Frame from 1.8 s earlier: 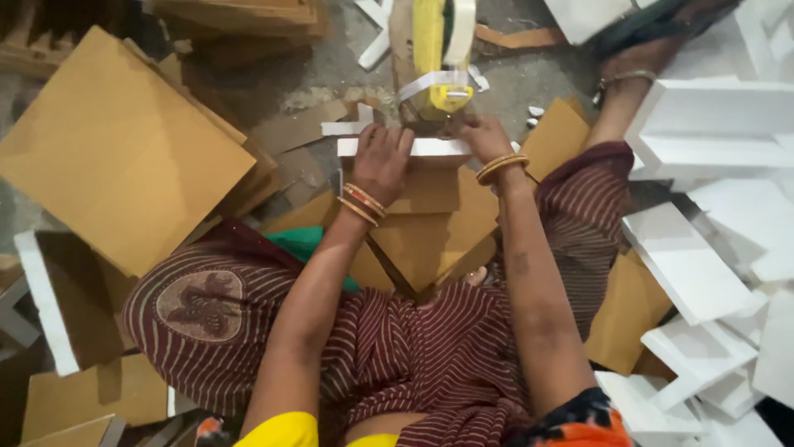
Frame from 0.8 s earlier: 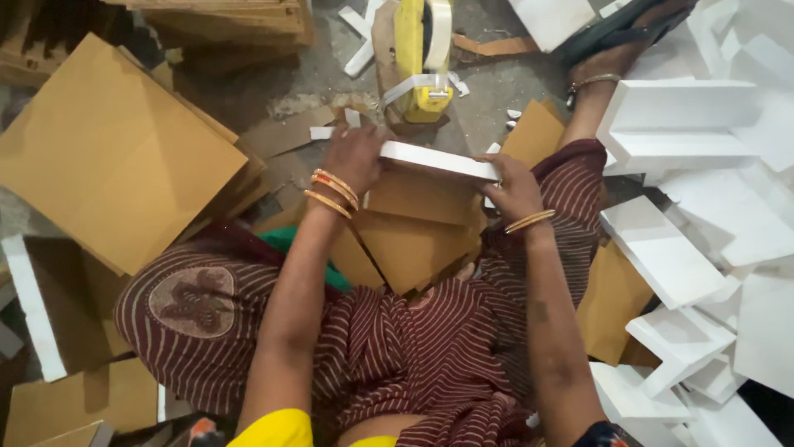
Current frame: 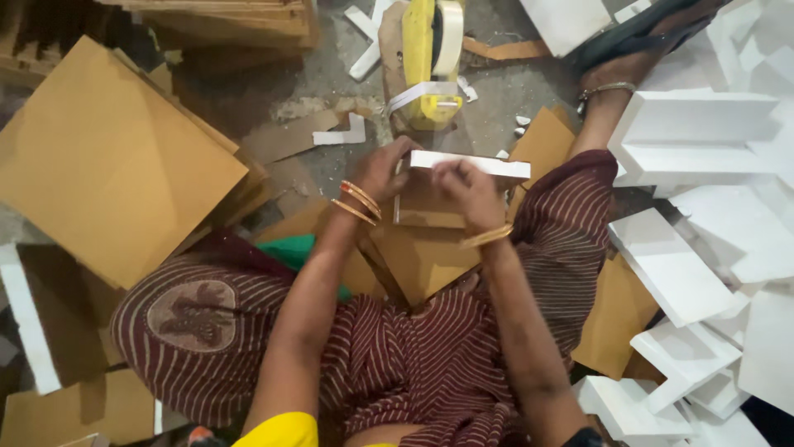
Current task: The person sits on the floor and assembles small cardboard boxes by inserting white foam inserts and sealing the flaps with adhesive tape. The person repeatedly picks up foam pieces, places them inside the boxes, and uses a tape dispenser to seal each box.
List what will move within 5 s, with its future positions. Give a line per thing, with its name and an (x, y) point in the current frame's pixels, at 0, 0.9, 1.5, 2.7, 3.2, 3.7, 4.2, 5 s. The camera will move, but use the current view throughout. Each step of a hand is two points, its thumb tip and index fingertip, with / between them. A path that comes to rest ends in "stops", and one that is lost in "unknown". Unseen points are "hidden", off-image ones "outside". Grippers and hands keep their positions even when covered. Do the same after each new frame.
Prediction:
cardboard-covered foam corner piece: (457, 189) (456, 187) (460, 203) (443, 179) (414, 183) (412, 180) (413, 181) (417, 196)
left hand: (409, 170)/(415, 149) (412, 174)/(417, 144) (415, 182)/(420, 162) (435, 179)/(439, 147) (406, 168)/(414, 137) (406, 164)/(413, 146) (407, 161)/(414, 143) (423, 183)/(437, 161)
right hand: (442, 175)/(439, 169) (462, 157)/(467, 151) (439, 156)/(443, 146) (462, 219)/(462, 202) (484, 107)/(477, 103) (454, 180)/(451, 177) (454, 176)/(464, 177) (463, 173)/(454, 171)

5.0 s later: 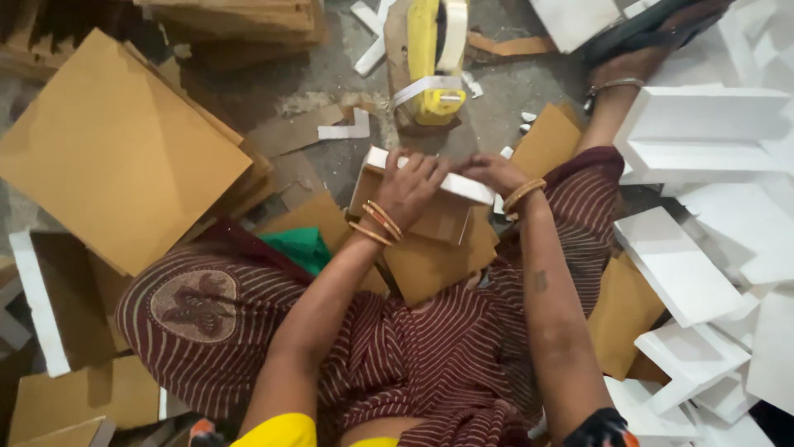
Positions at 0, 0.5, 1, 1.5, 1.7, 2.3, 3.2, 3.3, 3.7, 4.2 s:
cardboard-covered foam corner piece: (422, 196) (428, 209) (453, 196) (473, 186) (476, 189) (468, 191) (467, 192) (469, 193) (474, 202) (466, 202)
left hand: (427, 183)/(442, 161) (428, 194)/(447, 176) (406, 181)/(412, 157) (429, 172)/(429, 148) (429, 174)/(434, 148) (420, 181)/(424, 150) (426, 181)/(422, 160) (426, 180)/(423, 160) (422, 193)/(431, 170) (429, 199)/(430, 166)
right hand: (468, 173)/(459, 170) (469, 214)/(473, 188) (491, 109)/(485, 102) (443, 187)/(439, 184) (439, 188)/(435, 185) (472, 156)/(480, 154) (445, 127)/(439, 131) (447, 126)/(441, 125) (443, 158)/(451, 154) (438, 164)/(442, 157)

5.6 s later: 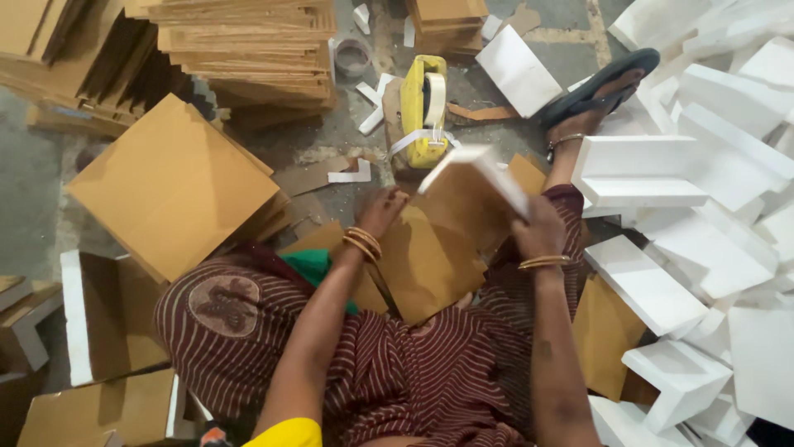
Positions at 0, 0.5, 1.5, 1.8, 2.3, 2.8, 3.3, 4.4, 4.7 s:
white L-shaped foam insert: (639, 171) (639, 171) (652, 191) (488, 244) (431, 284) (430, 282) (433, 282) (419, 234) (420, 232)
brown cardboard sheet: (424, 261) (424, 261) (424, 261) (424, 261) (424, 261) (426, 239) (447, 246) hidden hidden
left hand: (405, 199)/(398, 189) (403, 250)/(400, 224) (412, 253)/(405, 225) (403, 244)/(400, 227) (411, 241)/(392, 235) (422, 246)/(417, 230) (427, 278)/(437, 252) (403, 223)/(390, 193) (396, 220)/(388, 201)
right hand: (517, 217)/(526, 200) (414, 276)/(418, 249) (630, 209)/(660, 206) (548, 258)/(537, 232) (453, 282)/(439, 255) (449, 286)/(441, 252) (457, 259)/(454, 242) (456, 216)/(458, 203) (458, 245)/(472, 233)

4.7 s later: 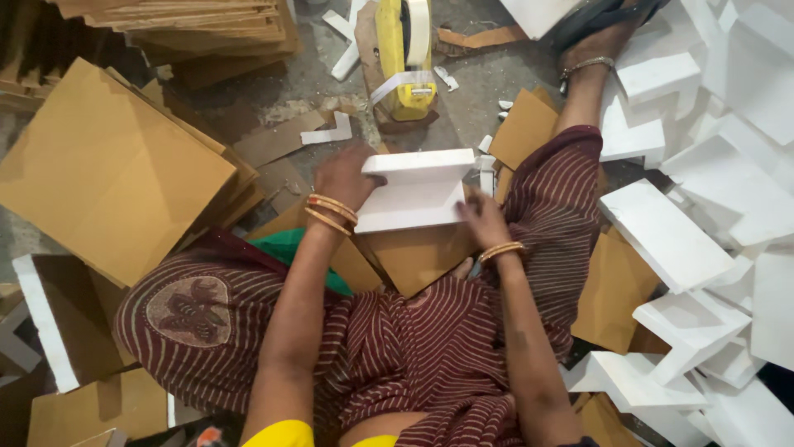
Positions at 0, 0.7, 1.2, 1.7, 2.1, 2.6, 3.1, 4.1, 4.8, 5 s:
white L-shaped foam insert: (414, 189) (398, 171) (411, 178) (410, 188) (418, 189) (412, 183) (411, 181) (413, 183) (407, 171) (413, 157)
creased brown cardboard square: (613, 292) (613, 292) (613, 292) (613, 292) (613, 292) (613, 292) (613, 292) (624, 318) hidden (405, 247)
left hand: (384, 181)/(373, 160) (360, 162)/(356, 141) (367, 166)/(375, 151) (390, 173)/(382, 152) (399, 182)/(389, 151) (397, 175)/(385, 152) (395, 169)/(386, 151) (394, 170)/(385, 152) (391, 162)/(379, 144) (392, 169)/(385, 145)
right hand: (458, 199)/(474, 181) (453, 178)/(460, 165) (444, 172)/(475, 129) (417, 178)/(432, 148) (603, 221)/(613, 215) (598, 275)/(657, 264) (577, 268)/(631, 251) (613, 257)/(705, 256) (588, 276)/(597, 260) (424, 250)/(411, 238)

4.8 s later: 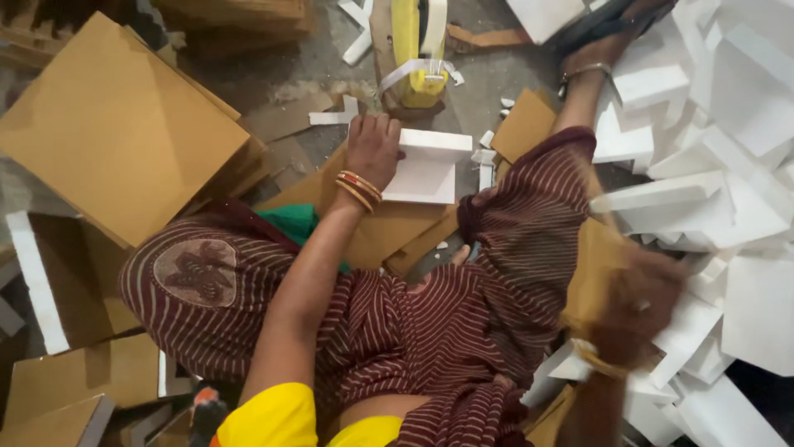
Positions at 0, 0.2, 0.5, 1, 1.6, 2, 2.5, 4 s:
creased brown cardboard square: (602, 279) (442, 215) (421, 205) (417, 202) (426, 190) (429, 201) (433, 187) (429, 180)
left hand: (404, 154)/(396, 135) (405, 162)/(401, 137) (391, 160)/(402, 135) (409, 166)/(406, 140) (410, 168)/(395, 142) (414, 160)/(395, 141) (408, 149)/(394, 148) (399, 174)/(401, 149)
right hand: (588, 278)/(599, 262) (431, 241)/(420, 228) (415, 246)/(408, 214) (402, 237)/(399, 204) (393, 225)/(379, 203) (408, 244)/(389, 222) (407, 227)/(389, 205) (431, 179)/(473, 144)

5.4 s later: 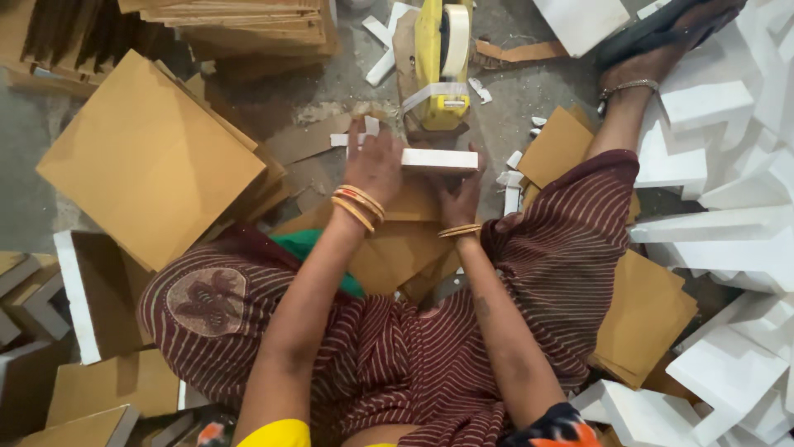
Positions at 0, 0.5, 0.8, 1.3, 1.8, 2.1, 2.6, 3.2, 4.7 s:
white L-shaped foam insert: (422, 161) (421, 159) (421, 159) (422, 157) (420, 152) (422, 152) (419, 152) (431, 163) (459, 168)
creased brown cardboard square: (416, 196) (417, 194) (421, 193) (422, 191) (421, 188) (422, 188) (421, 189) (430, 197) (447, 201)
left hand: (394, 155)/(396, 143) (429, 173)/(415, 146) (430, 176)/(414, 150) (429, 171)/(415, 150) (426, 167)/(414, 142) (420, 168)/(415, 142) (405, 160)/(411, 146) (419, 169)/(429, 149) (410, 172)/(415, 146)
right hand: (430, 175)/(472, 145) (431, 181)/(469, 145) (474, 171)/(472, 139) (469, 93)/(465, 99) (459, 168)/(458, 171) (461, 167)/(462, 170) (485, 152)/(484, 143) (471, 152)/(465, 144) (509, 189)/(502, 162)

